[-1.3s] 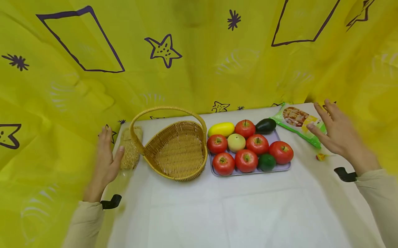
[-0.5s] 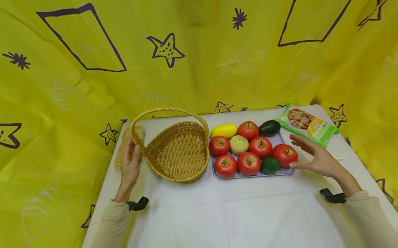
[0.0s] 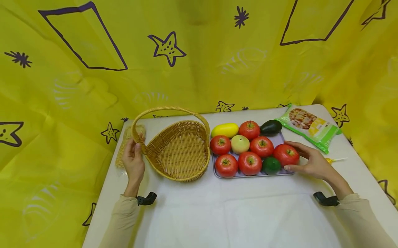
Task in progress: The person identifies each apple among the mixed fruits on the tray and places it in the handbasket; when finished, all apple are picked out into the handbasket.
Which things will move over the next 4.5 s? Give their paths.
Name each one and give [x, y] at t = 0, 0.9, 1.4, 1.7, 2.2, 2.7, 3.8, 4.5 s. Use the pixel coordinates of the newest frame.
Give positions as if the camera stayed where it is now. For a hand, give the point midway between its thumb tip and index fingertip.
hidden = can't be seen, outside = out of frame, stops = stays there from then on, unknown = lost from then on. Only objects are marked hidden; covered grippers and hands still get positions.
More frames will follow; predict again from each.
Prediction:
red apple: [286, 156] [291, 149] [289, 145] [283, 143] [267, 144] [248, 146] [202, 148] [183, 151]
right hand: [288, 156] [296, 148] [294, 144] [289, 142] [273, 143] [253, 144] [205, 148] [184, 151]

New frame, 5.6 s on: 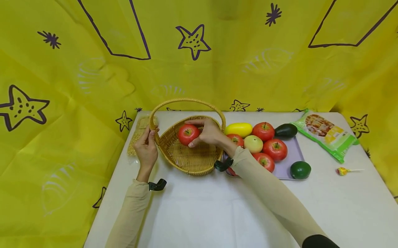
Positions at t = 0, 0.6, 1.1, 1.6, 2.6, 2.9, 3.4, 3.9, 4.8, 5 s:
right hand: [190, 135] [186, 133] [184, 135] [185, 136] [185, 136] [184, 135] [190, 137] [212, 151] [263, 158] [265, 161]

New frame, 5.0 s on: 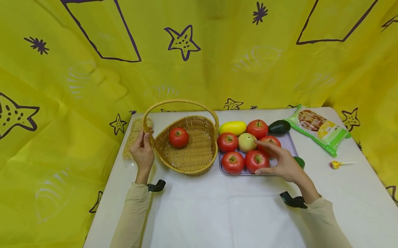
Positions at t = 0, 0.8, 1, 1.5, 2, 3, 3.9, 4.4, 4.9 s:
red apple: [257, 161] [257, 161] [257, 161] [258, 163] [258, 163] [253, 156] [227, 158] [214, 160] [198, 158]
right hand: [259, 158] [257, 163] [257, 163] [258, 166] [257, 165] [257, 156] [230, 158] [216, 159] [199, 158]

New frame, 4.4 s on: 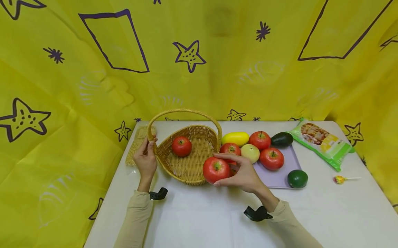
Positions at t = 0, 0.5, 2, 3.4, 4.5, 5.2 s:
red apple: [216, 170] [201, 167] [193, 141] [197, 140] [197, 140] [201, 143]
right hand: [218, 169] [201, 167] [192, 138] [199, 138] [198, 141] [205, 159]

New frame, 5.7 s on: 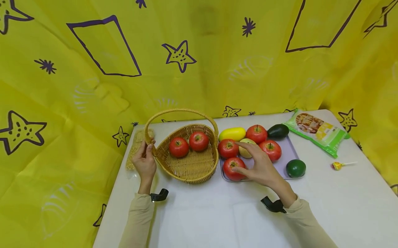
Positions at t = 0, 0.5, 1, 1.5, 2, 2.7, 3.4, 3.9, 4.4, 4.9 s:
red apple: [234, 169] [234, 169] [235, 165] [238, 166] [233, 164] [209, 162] [192, 159] [187, 158] [183, 156] [180, 158]
right hand: [237, 158] [238, 167] [239, 170] [240, 170] [240, 168] [219, 165] [202, 162] [196, 159] [190, 155] [187, 156]

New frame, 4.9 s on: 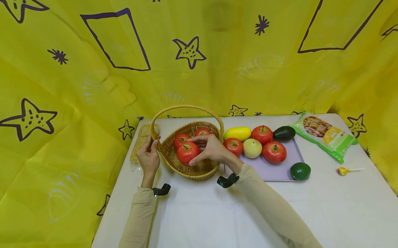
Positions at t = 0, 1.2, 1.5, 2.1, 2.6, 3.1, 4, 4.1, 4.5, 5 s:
red apple: [188, 154] [185, 155] [184, 156] [183, 161] [183, 162] [184, 162] stops
right hand: [191, 152] [188, 156] [188, 158] [186, 161] [186, 162] [186, 162] [190, 162] [191, 160] [205, 154] [236, 138]

